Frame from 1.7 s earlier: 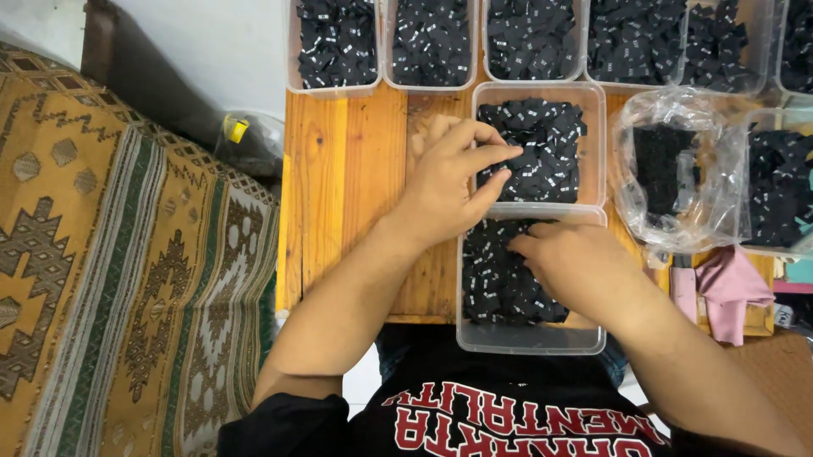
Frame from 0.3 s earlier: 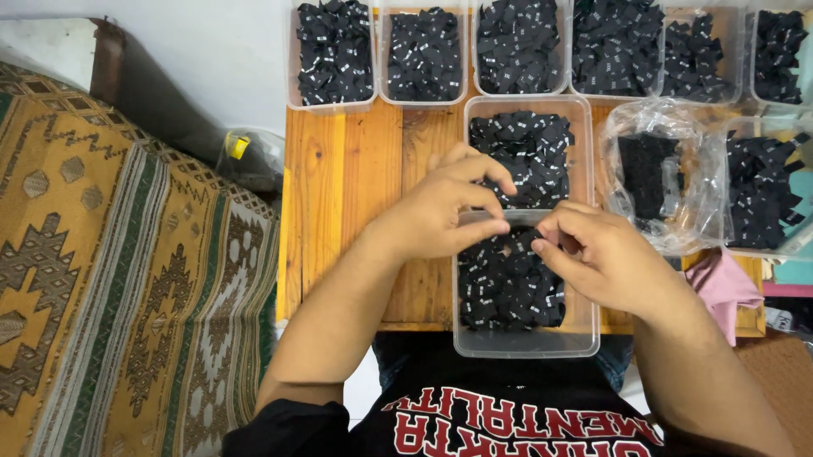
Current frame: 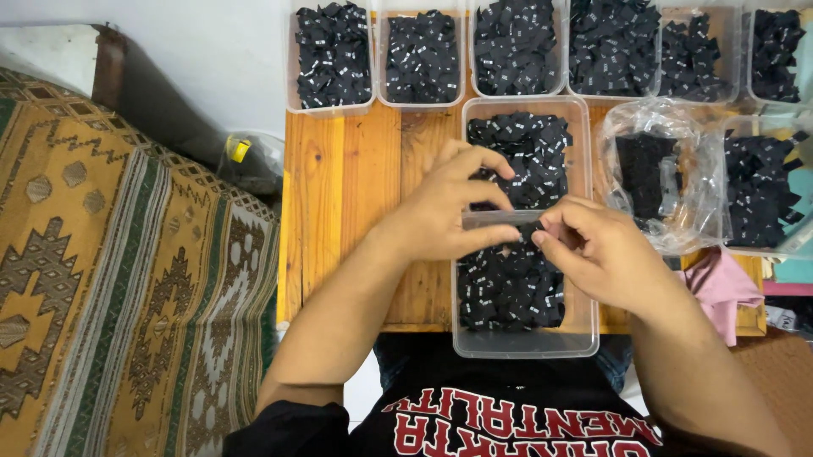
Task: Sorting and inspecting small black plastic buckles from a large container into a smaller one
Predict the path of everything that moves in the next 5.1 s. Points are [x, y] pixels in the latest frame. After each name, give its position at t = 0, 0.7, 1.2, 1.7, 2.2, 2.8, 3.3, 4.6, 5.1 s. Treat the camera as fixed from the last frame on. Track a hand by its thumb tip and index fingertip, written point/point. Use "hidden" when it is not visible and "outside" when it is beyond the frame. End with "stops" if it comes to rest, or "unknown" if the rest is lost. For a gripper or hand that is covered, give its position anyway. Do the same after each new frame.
small black tag with white print: [528, 231] [522, 225] [524, 222] [524, 218] [528, 213] [537, 185] hidden hidden hidden
left hand: [515, 239]/[508, 220] [506, 229]/[497, 230] [519, 233]/[506, 228] [518, 226]/[505, 226] [523, 220]/[517, 203] [502, 189]/[510, 181] [500, 191]/[506, 187] [501, 195]/[506, 195] [517, 231]/[530, 204]
right hand: [538, 237]/[544, 238] [538, 235]/[546, 236] [536, 232]/[534, 232] [534, 224]/[535, 227] [534, 223]/[534, 223] [546, 199]/[542, 187] [512, 281]/[501, 264] [494, 297]/[503, 287] [528, 242]/[538, 243]

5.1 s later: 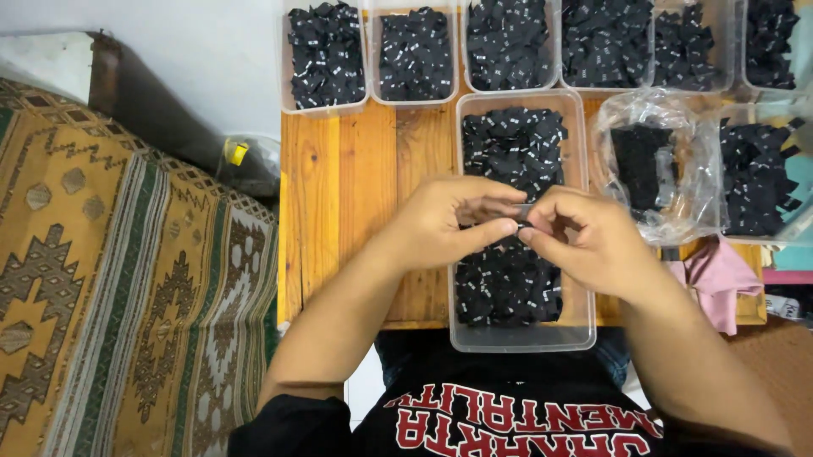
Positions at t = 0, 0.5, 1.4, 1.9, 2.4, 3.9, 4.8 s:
small black tag with white print: [522, 225] [512, 213] [517, 205] [509, 199] [508, 193] [506, 200] [510, 193]
left hand: [512, 224]/[525, 197] [507, 219]/[522, 201] [500, 202]/[512, 193] [497, 203]/[508, 192] [496, 196]/[502, 182] [507, 213]/[501, 194] [501, 207]/[504, 189]
right hand: [525, 236]/[534, 236] [522, 221]/[520, 211] [537, 200]/[532, 200] [546, 182]/[545, 183] [522, 200]/[522, 193] [516, 200]/[516, 197] [526, 190]/[527, 191]

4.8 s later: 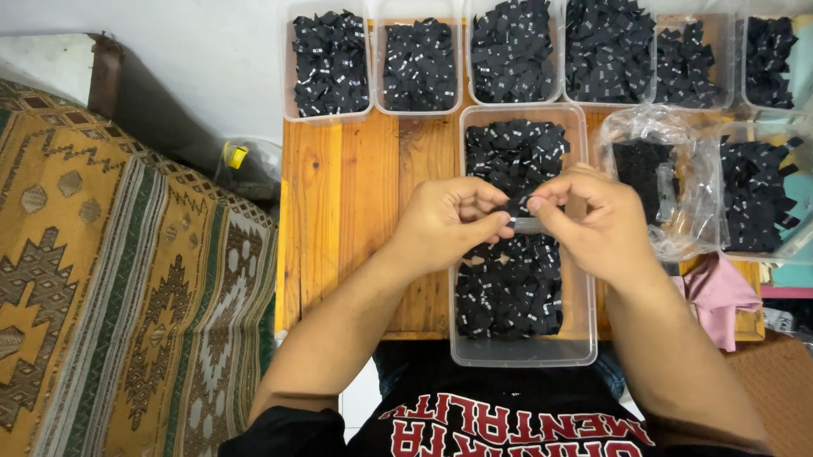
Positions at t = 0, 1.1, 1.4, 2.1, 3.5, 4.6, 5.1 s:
small black tag with white print: [516, 206] [527, 189] hidden hidden hidden hidden hidden
small black tag with white print: hidden hidden hidden hidden hidden [513, 239] [519, 224]
left hand: [506, 219]/[510, 201] [502, 195]/[504, 188] [500, 190]/[506, 183] [505, 196]/[508, 185] [513, 213]/[515, 201] [520, 226]/[516, 224] [523, 237]/[512, 227]
right hand: [532, 203]/[533, 204] [535, 193]/[545, 199] [531, 214]/[539, 220] [503, 305]/[495, 272] [539, 217]/[536, 187] [519, 251]/[511, 240] [530, 224]/[527, 210]

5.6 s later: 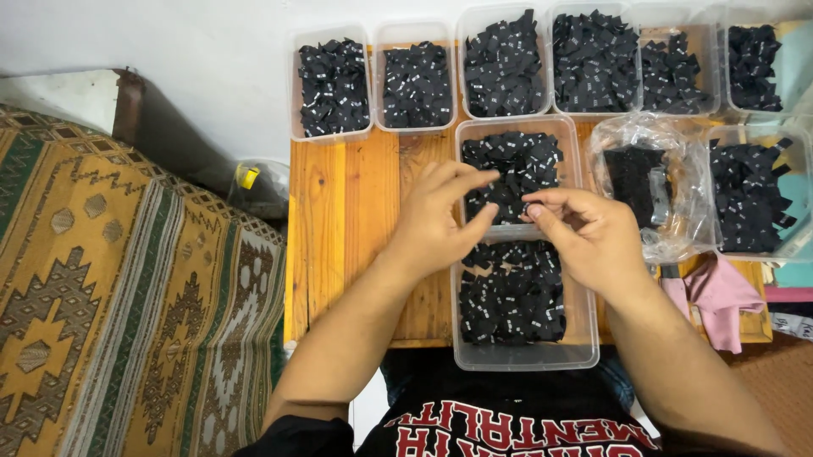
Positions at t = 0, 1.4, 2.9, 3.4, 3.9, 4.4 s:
small black tag with white print: [526, 208] [508, 213] hidden hidden hidden hidden
small black tag with white print: hidden hidden hidden hidden [517, 235] [527, 221]
left hand: [494, 206]/[497, 178] [501, 207]/[500, 204] [490, 197]/[501, 182] [490, 196]/[500, 189] [513, 240]/[506, 234] [497, 201]/[507, 184]
right hand: [530, 210]/[526, 200] [519, 223]/[510, 184] [521, 259]/[509, 238] [517, 289]/[514, 290] [521, 250]/[528, 226] [532, 226]/[534, 220]

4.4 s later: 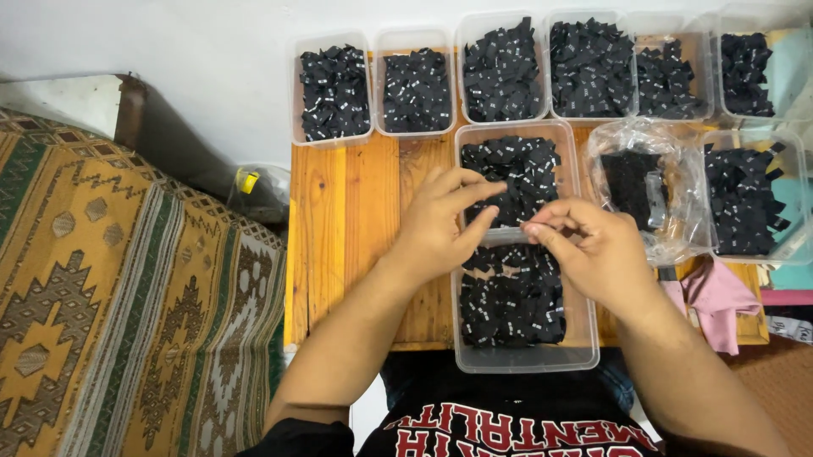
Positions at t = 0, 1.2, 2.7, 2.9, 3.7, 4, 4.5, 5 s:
small black tag with white print: hidden hidden hidden [509, 265] [513, 228] [512, 223] [516, 218] [520, 215]
left hand: [494, 205]/[503, 189] [490, 203]/[491, 202] [485, 205]/[494, 199] [501, 227]/[502, 226] [498, 219]/[498, 221] [503, 220]/[501, 222] [507, 223]/[505, 221] [509, 220]/[505, 216]
right hand: [528, 230]/[530, 223] [547, 229]/[552, 202] [521, 296]/[517, 296] [518, 271]/[510, 264] [521, 243]/[517, 214] [520, 242]/[514, 208] [529, 223]/[529, 197] [535, 217]/[526, 195]

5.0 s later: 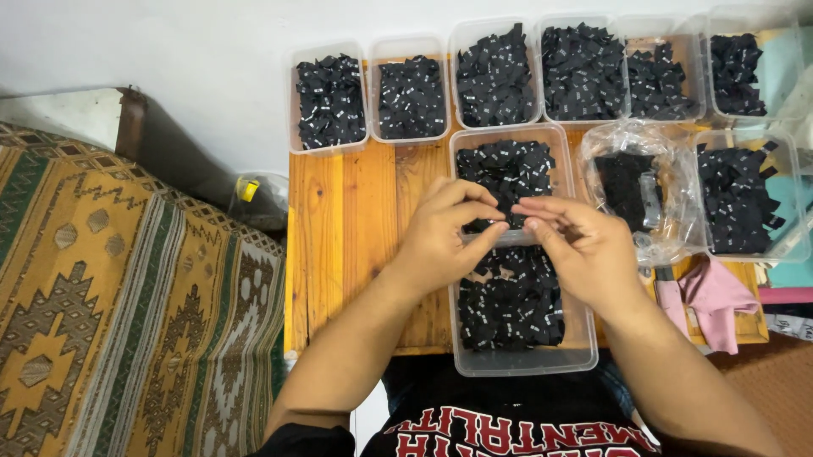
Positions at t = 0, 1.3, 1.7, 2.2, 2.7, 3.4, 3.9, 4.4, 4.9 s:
small black tag with white print: hidden hidden [515, 246] [515, 238] [528, 237] [528, 230] [530, 225] [519, 225] [519, 218]
left hand: [504, 223]/[499, 220] [487, 214]/[494, 210] [505, 247]/[504, 244] [504, 238]/[503, 242] [493, 219]/[495, 222] [494, 218]/[498, 207] [493, 215]/[490, 217] [508, 229]/[502, 228] [511, 227]/[508, 212]
right hand: [530, 220]/[521, 199] [502, 284]/[497, 282] [526, 259]/[520, 238] [519, 251]/[519, 233] [524, 246]/[522, 232] [522, 238]/[523, 227] [526, 234]/[525, 219] [523, 229]/[517, 213] [523, 227]/[514, 200]

